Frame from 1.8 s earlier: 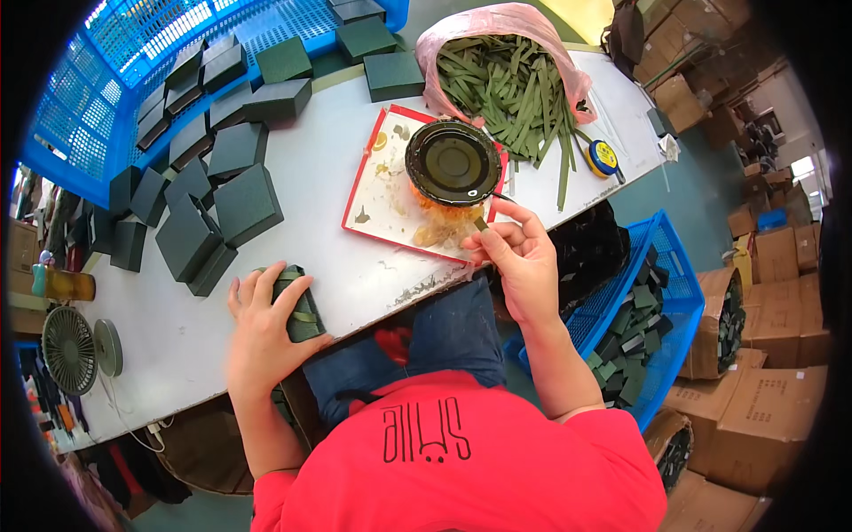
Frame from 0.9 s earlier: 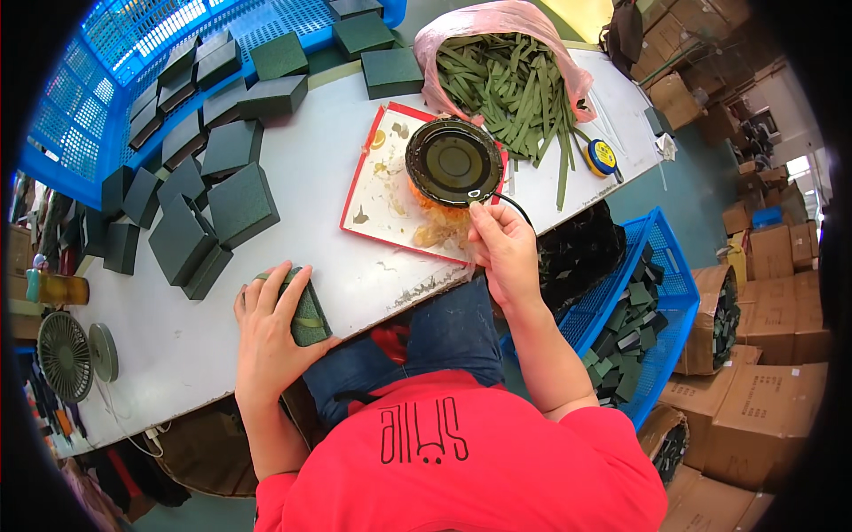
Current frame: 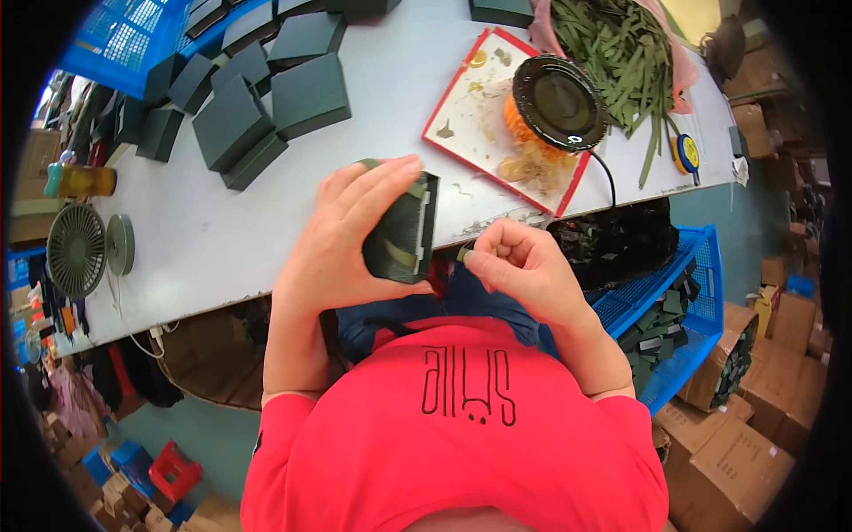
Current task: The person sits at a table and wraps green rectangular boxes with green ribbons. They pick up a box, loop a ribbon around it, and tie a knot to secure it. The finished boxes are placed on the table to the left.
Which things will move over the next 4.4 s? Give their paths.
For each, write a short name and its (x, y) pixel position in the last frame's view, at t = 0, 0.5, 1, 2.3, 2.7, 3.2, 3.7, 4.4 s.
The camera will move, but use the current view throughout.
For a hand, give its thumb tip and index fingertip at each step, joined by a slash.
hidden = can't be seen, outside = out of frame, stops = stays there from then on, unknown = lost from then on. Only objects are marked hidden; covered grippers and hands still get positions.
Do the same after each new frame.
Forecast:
dark green box with ribbon handle: (399, 229) (411, 240) (410, 235) (397, 231) (417, 234) (440, 236) (440, 235) (435, 240)
green ribbon strip: (463, 255) (438, 265) (450, 261) (496, 227) (508, 222) (513, 226) (516, 223) (501, 277)
left hand: (415, 282)/(414, 164) (425, 293)/(435, 176) (426, 281)/(432, 175) (416, 284)/(401, 170) (431, 289)/(430, 177) (450, 292)/(456, 183) (450, 291)/(457, 181) (450, 297)/(455, 174)
right hand: (470, 256)/(478, 262) (433, 268)/(453, 277) (465, 250)/(459, 248) (596, 178)/(577, 178) (575, 161)/(561, 168) (584, 157)/(573, 168) (577, 150)/(573, 164) (513, 219)/(512, 228)

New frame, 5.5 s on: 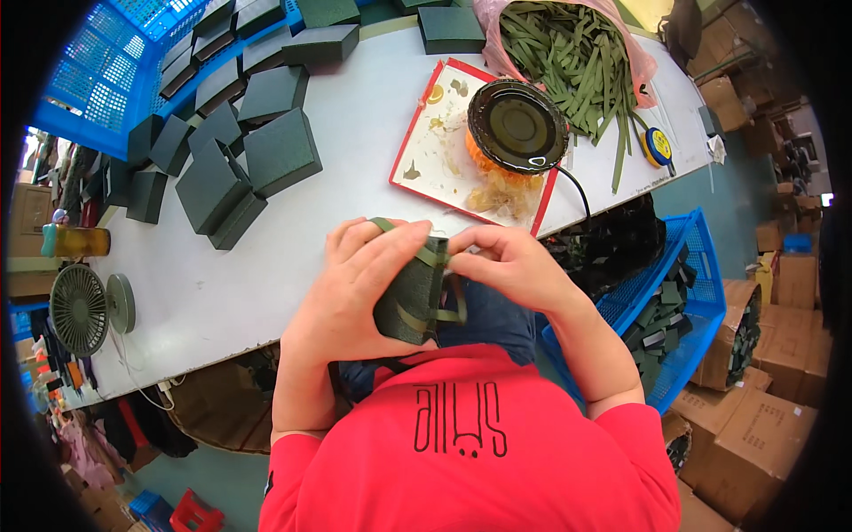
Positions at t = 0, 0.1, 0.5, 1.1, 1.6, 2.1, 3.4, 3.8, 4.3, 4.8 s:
dark green box with ribbon handle: (410, 289) (401, 283) (414, 293) (377, 277) (326, 292) (192, 338) stops
green ribbon strip: (461, 301) (473, 283) (462, 299) (456, 270) (412, 263) (194, 256) stops
left hand: (427, 339)/(426, 230) (422, 335)/(410, 223) (428, 339)/(435, 242) (411, 326)/(371, 214) (366, 327)/(304, 230) (191, 304)/(158, 293) (390, 289)/(395, 276) (357, 217)/(357, 191) (525, 319)/(546, 305) (501, 293)/(518, 292)
right hand: (453, 253)/(447, 261) (465, 245)/(451, 246) (440, 258)/(436, 262) (750, 415)/(742, 425) (495, 258)/(497, 281) (547, 237)/(540, 223) (525, 262)/(523, 256) (599, 281)/(565, 284) (536, 314)/(526, 320) (537, 289)/(522, 312)

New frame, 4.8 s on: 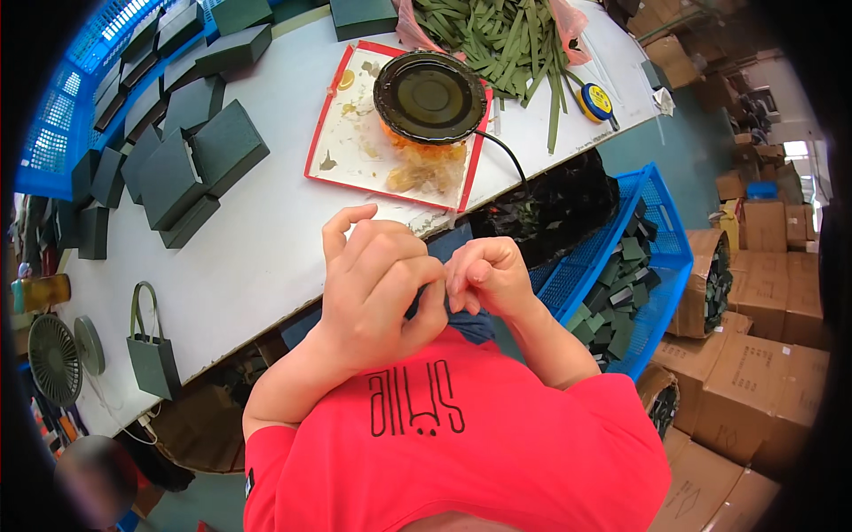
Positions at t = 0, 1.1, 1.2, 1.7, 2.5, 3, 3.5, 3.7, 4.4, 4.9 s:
dark green box: (170, 180) (170, 180) (170, 180) (177, 180) (312, 237) (313, 238) (317, 237) (317, 236) (316, 237) (324, 247)
green ribbon strip: (554, 118) (554, 118) (554, 118) (554, 118) (537, 119) (535, 91) (529, 159) (487, 163) (468, 184) (416, 235)
left hand: (428, 275)/(442, 272) (414, 297)/(420, 291) (418, 322)/(428, 321) (190, 205)/(163, 141) (324, 275)/(303, 200) (327, 273)/(309, 201) (330, 271)/(310, 200) (331, 271)/(309, 201) (330, 272)/(310, 201) (348, 289)/(305, 195)
right hand: (469, 265)/(459, 291) (485, 234)/(468, 250) (528, 198)/(517, 204) (574, 160)/(574, 147) (537, 115)/(534, 110) (547, 90)/(547, 81) (533, 162)/(522, 136) (493, 164)/(482, 161) (469, 141)/(467, 156) (430, 233)/(430, 242)

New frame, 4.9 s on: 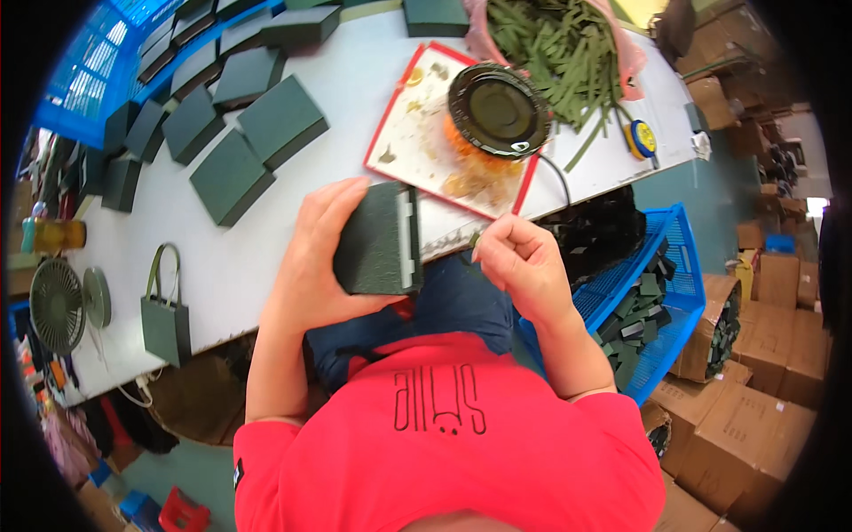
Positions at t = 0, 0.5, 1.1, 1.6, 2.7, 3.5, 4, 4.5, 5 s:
dark green box: (377, 239) (387, 258) (397, 273) (381, 250) (360, 258) (393, 265) (385, 264) (394, 284) (401, 292)
green ribbon strip: (474, 242) (426, 290) (433, 297) (439, 273) (494, 261) (495, 256) (492, 271) (474, 312) (454, 309)
left hand: (390, 285)/(368, 185) (400, 301)/(388, 190) (395, 303)/(409, 217) (394, 289)/(374, 189) (369, 298)/(347, 208) (399, 305)/(393, 220) (392, 302)/(383, 211) (394, 325)/(397, 219) (396, 327)/(415, 247)
right hand: (484, 242)/(481, 251) (428, 292)/(437, 307) (420, 298)/(433, 311) (440, 315)/(421, 325) (533, 186)/(516, 178) (518, 156)/(504, 170) (502, 202)/(495, 212) (440, 257)/(451, 267) (437, 267)/(452, 283)

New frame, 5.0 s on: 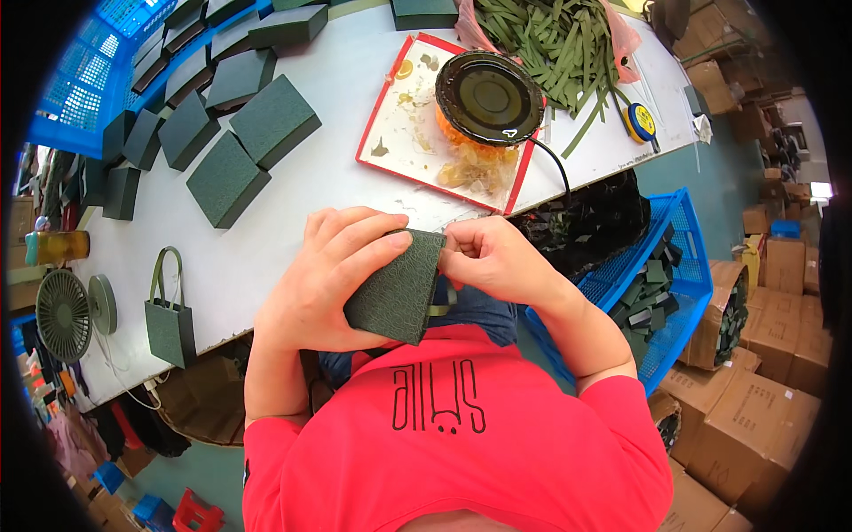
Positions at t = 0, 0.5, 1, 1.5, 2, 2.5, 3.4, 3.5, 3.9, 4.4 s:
dark green box: (395, 285) (360, 251) (292, 247) (268, 218) (355, 216) (355, 219) (358, 222) (356, 223) (377, 249) (383, 256)
green ribbon strip: (450, 301) (475, 241) (341, 155) (230, 205) (324, 205) (331, 220) (337, 225) (331, 228) (340, 257) (347, 261)
green ribbon strip: (583, 129) (583, 129) (578, 141) (553, 183) (553, 224) (509, 200) (512, 198) (512, 195) (410, 285) (416, 287)
left hand: (394, 320)/(408, 239) (371, 292)/(353, 199) (288, 245)/(269, 198) (275, 241)/(250, 263) (349, 267)/(374, 209) (364, 258)/(347, 182) (366, 257)/(347, 183) (369, 262)/(345, 182) (389, 296)/(381, 196) (387, 296)/(392, 203)
right hand: (434, 258)/(451, 274) (503, 207)/(493, 204) (575, 157)/(574, 146) (564, 177)/(545, 177) (557, 166)/(541, 167) (526, 155)/(515, 162) (527, 157)/(526, 169) (519, 179)/(518, 188) (414, 286)/(427, 294) (412, 286)/(432, 297)

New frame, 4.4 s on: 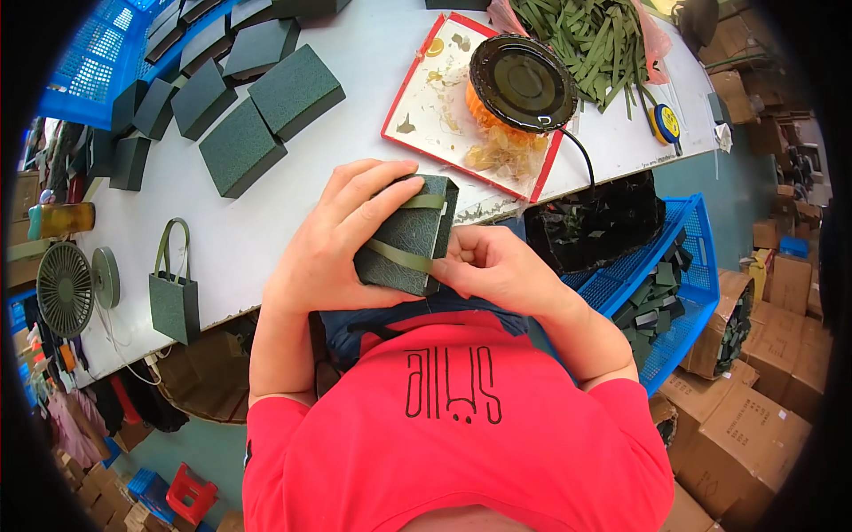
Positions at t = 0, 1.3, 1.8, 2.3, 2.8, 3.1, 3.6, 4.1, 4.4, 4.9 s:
dark green box: (406, 235) (412, 236) (389, 214) (381, 227) (351, 228) (382, 230) (395, 233) (389, 232) (401, 254) (404, 261)
green ribbon strip: (367, 239) (375, 245) (348, 227) (344, 240) (317, 240) (349, 241) (362, 244) (352, 244) (357, 252) (362, 261)
green ribbon strip: (439, 270) (451, 264) (447, 242) (496, 228) (498, 215) (503, 212) (499, 209) (492, 224) (474, 299) (473, 302)
left hand: (406, 278)/(420, 181) (408, 272)/(423, 186) (400, 253)/(392, 164) (390, 265)/(378, 180) (362, 268)/(342, 186) (392, 270)/(382, 187) (403, 275)/(399, 190) (397, 278)/(391, 184) (399, 300)/(406, 189) (403, 303)/(418, 198)
right hand: (433, 268)/(452, 281) (443, 258)/(461, 269) (476, 263)/(467, 274) (551, 204)/(527, 187) (570, 183)/(555, 172) (555, 153)/(537, 157) (540, 131)/(525, 148) (538, 165)/(527, 176) (466, 236)/(466, 251) (449, 239)/(464, 261)

